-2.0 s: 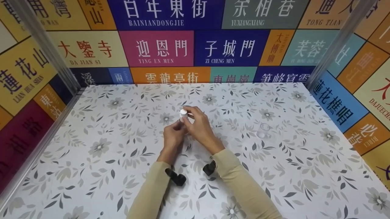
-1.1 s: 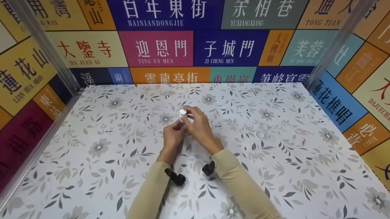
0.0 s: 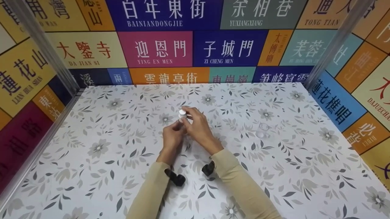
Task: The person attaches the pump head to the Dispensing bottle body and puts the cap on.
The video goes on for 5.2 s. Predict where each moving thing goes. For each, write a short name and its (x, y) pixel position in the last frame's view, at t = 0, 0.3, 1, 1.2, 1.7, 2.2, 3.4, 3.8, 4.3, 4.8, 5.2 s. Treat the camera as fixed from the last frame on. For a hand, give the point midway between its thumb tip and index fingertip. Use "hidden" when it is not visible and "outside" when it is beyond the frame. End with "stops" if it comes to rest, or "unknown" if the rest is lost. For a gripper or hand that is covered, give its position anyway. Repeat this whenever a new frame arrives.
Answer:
right hand: (186, 110) (186, 110) (186, 111) (186, 111) (186, 111) (186, 111) (188, 111) (198, 110) (209, 110) (224, 109) (232, 109)

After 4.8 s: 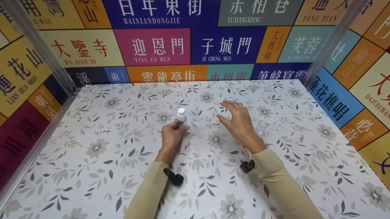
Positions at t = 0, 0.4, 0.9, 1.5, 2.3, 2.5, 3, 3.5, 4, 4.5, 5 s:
clear plastic cap: (261, 128) (261, 128) (261, 128) (261, 128) (261, 128) (261, 128) (261, 128) (262, 127) (262, 126) (261, 123) (260, 119)
right hand: (223, 107) (231, 107) (240, 110) (250, 112) (262, 116) (263, 117) (264, 120) (263, 123) (262, 123) (265, 120) (265, 118)

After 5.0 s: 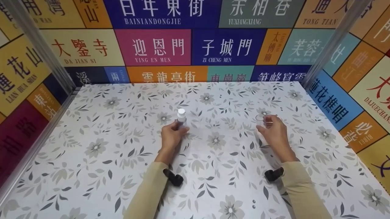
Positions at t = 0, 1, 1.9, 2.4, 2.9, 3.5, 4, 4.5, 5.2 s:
clear plastic cap: (260, 120) (252, 110) (245, 109) (234, 107) (222, 107) (212, 104) (203, 104) (193, 103) (182, 105)
right hand: (264, 119) (257, 108) (248, 105) (239, 103) (227, 104) (217, 99) (208, 99) (199, 98) (188, 99)

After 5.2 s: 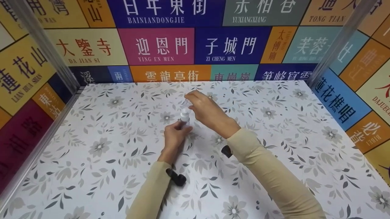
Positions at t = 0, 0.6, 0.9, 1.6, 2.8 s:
clear plastic cap: (186, 105) (184, 107) (184, 109) (183, 113) (183, 113)
right hand: (192, 99) (188, 102) (188, 105) (190, 110) (187, 108)

